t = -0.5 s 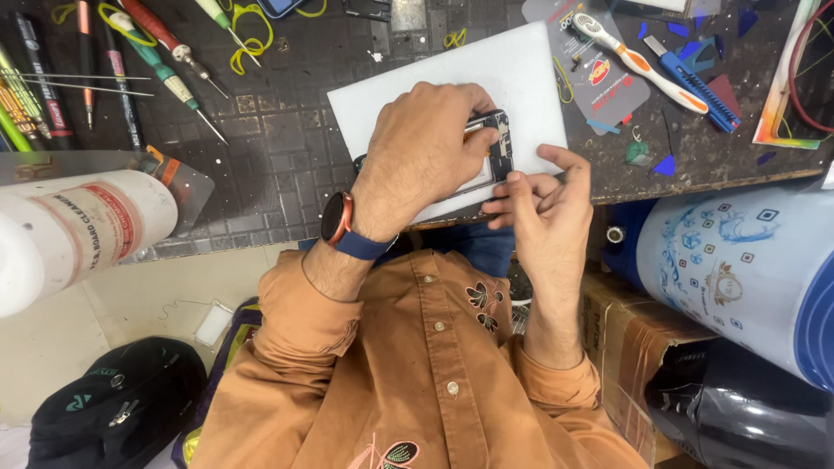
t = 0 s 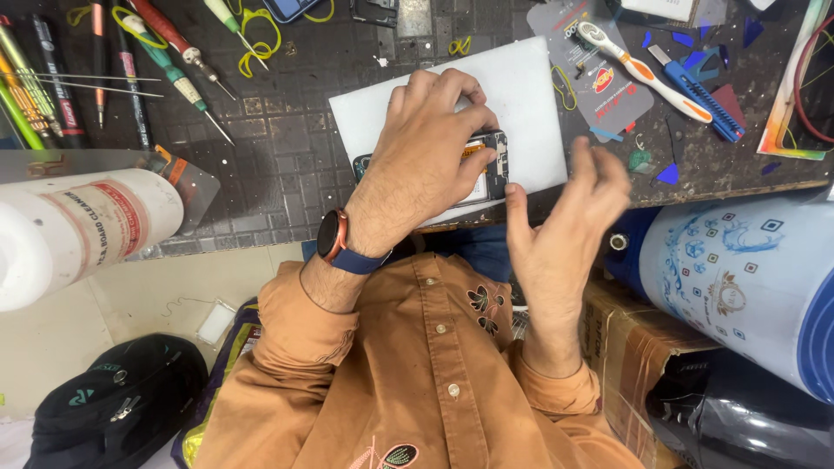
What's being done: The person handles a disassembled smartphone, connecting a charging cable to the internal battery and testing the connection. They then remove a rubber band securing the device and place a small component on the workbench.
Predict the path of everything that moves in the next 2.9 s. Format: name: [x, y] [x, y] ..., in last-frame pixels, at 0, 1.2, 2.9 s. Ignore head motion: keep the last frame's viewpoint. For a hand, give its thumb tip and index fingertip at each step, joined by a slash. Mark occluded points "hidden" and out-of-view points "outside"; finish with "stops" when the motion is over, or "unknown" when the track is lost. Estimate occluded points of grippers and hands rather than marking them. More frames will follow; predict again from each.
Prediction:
left hand: [490, 157]/[488, 130] [480, 161]/[455, 78] [445, 217]/[421, 166]
right hand: [510, 189]/[564, 146] [489, 203]/[552, 155] outside

